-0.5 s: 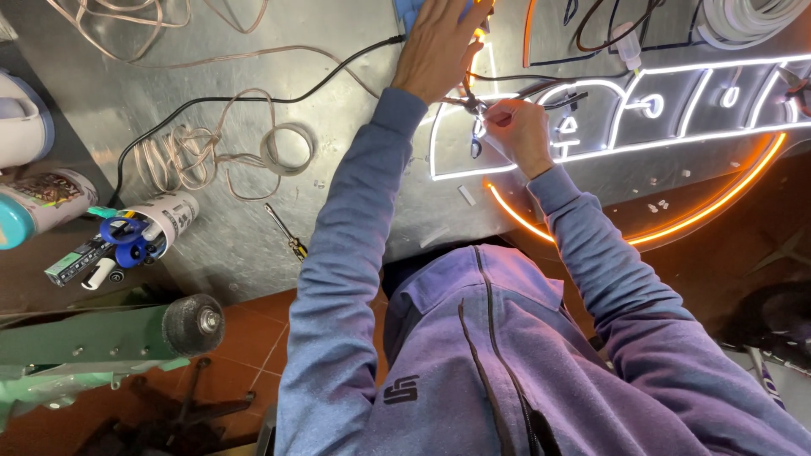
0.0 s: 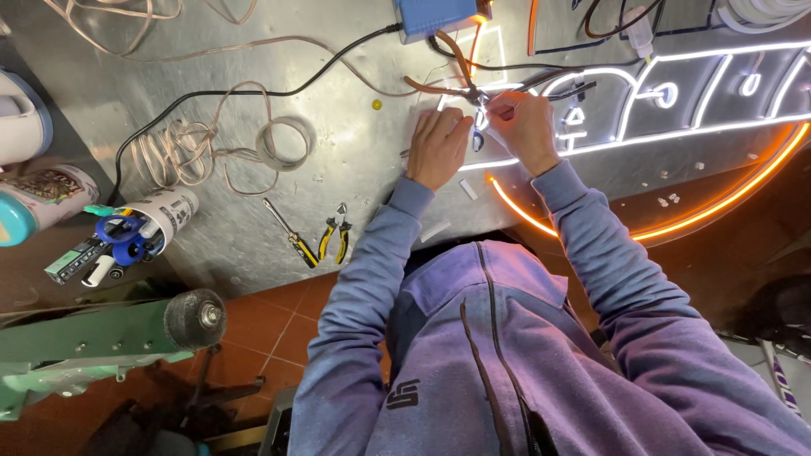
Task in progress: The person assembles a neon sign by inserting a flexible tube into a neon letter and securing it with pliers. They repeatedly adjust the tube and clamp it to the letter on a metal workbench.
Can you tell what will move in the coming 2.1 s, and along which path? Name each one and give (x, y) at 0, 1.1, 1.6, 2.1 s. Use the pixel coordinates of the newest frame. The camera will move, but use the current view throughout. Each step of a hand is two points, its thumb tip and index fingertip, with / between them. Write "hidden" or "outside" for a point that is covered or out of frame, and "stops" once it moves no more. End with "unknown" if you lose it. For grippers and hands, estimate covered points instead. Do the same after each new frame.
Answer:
black-handled pliers: (537, 84) (516, 97) (509, 97) (507, 99)
left hand: (470, 121)/(470, 121) (473, 138)/(482, 123) (469, 139)/(479, 124) (468, 133)/(477, 128)
right hand: (494, 119)/(488, 108) (529, 113)/(522, 88) (531, 109)/(519, 88) (525, 112)/(514, 91)

